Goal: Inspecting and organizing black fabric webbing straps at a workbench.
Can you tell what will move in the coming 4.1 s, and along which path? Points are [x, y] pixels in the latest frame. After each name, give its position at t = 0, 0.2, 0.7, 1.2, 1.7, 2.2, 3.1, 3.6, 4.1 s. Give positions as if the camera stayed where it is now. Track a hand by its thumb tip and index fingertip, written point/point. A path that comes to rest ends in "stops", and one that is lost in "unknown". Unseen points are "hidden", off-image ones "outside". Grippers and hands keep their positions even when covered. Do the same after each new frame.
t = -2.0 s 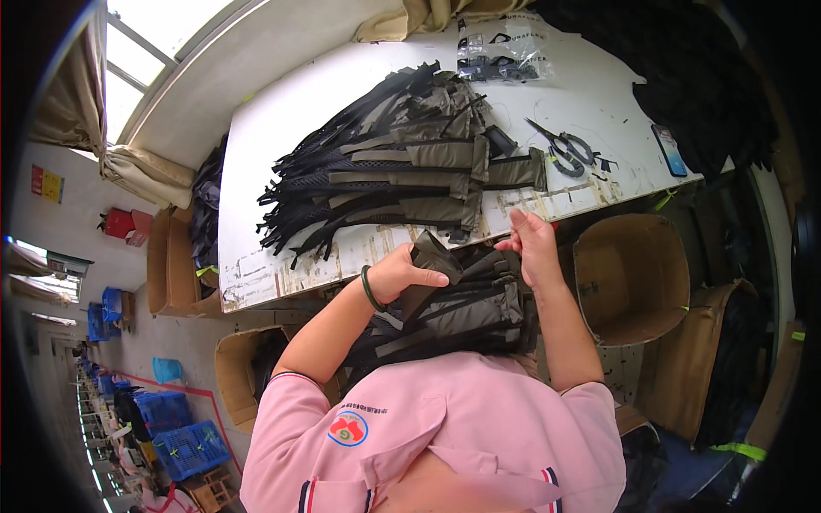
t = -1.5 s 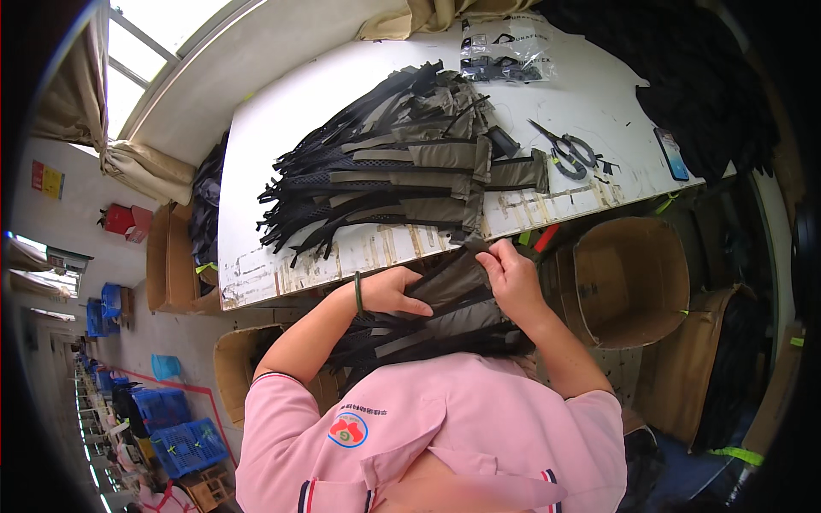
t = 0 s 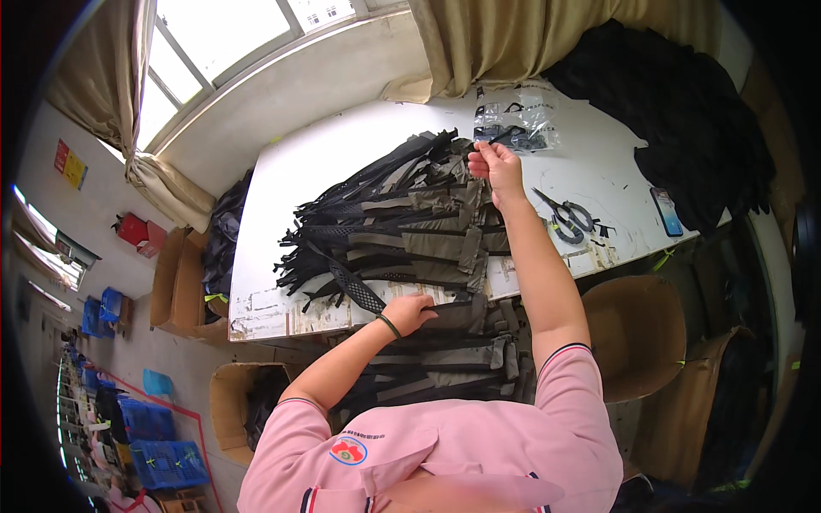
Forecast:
olive and black mesh strap: [430, 313] [431, 306] [421, 293] [428, 314] [430, 319] [416, 322] [413, 328] [442, 333] [445, 354]
left hand: [435, 316]/[430, 307] [436, 311]/[436, 302] [427, 289]/[421, 285] [457, 297]/[443, 291] [459, 316]/[448, 307] [434, 288]/[440, 282] [442, 290]/[446, 306] [395, 372]/[396, 364] [447, 251]/[449, 230]
right hand: [481, 144]/[475, 150] [513, 135]/[504, 136] [434, 246]/[447, 206] [464, 282]/[460, 270] [471, 283]/[471, 293] [458, 313]/[452, 309] [474, 277]/[470, 285] [508, 309]/[519, 311] [504, 359]/[523, 351]

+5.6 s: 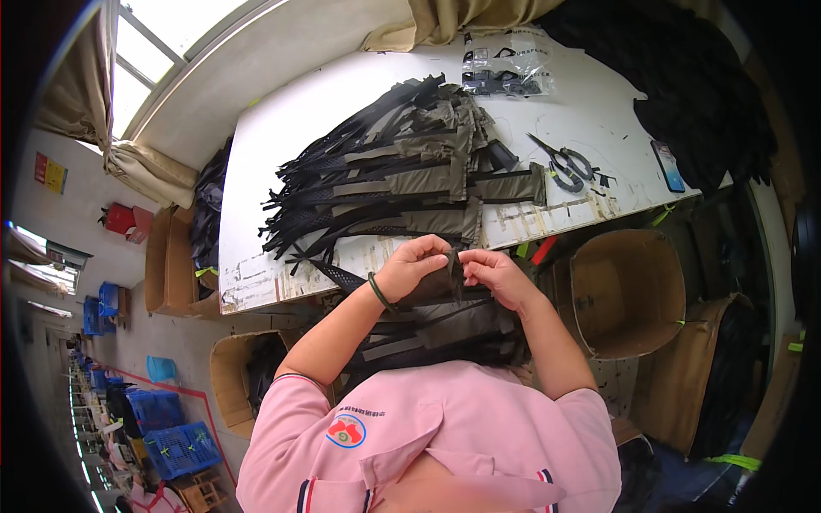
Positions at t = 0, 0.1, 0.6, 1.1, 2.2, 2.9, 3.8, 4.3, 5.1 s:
olive and black mesh strap: [417, 289] [418, 286] [413, 301] [417, 302] [432, 325] stops
olive and black mesh strap: [418, 221] [418, 221] [418, 221] [418, 221] [422, 220] [442, 294] [422, 288] [422, 292] [419, 299]
left hand: [448, 262]/[449, 258] [441, 255]/[448, 250] [450, 271]/[453, 269] [452, 249]/[453, 274] [444, 235]/[436, 218] [467, 270]/[449, 267] [440, 250]/[447, 242] [443, 257]/[452, 246] [450, 272]/[454, 282]
right hand: [470, 261]/[465, 268] [464, 281]/[457, 283] [463, 264]/[469, 257] [455, 264]/[460, 259] [491, 254]/[511, 236] [468, 246]/[470, 241] [482, 265]/[468, 256] [465, 268]/[460, 267] [514, 261]/[519, 254]

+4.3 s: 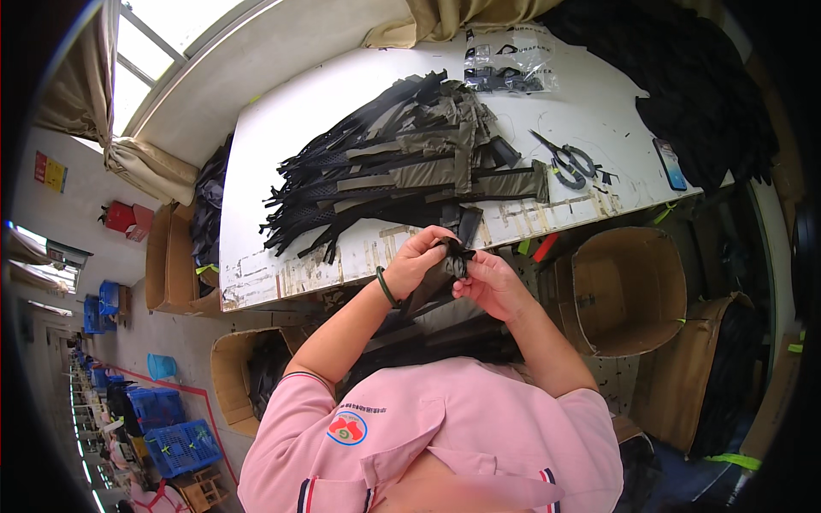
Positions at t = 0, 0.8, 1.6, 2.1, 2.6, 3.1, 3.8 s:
olive and black mesh strap: [426, 287] [422, 294] [439, 295] [427, 322] stops
olive and black mesh strap: [410, 174] [410, 174] [412, 177] [436, 207] [428, 280] [423, 288] [416, 279]
left hand: [447, 252]/[456, 241] [454, 268]/[458, 278] [416, 191]/[413, 168] [435, 218]/[426, 203] [451, 263]/[448, 245] [452, 260]/[446, 256] [446, 257]/[453, 253]
right hand: [470, 263]/[465, 262] [518, 257]/[523, 250] [480, 304]/[480, 294] [467, 217]/[494, 184] [477, 231]/[473, 223] [459, 249]/[459, 244] [463, 270]/[454, 269]

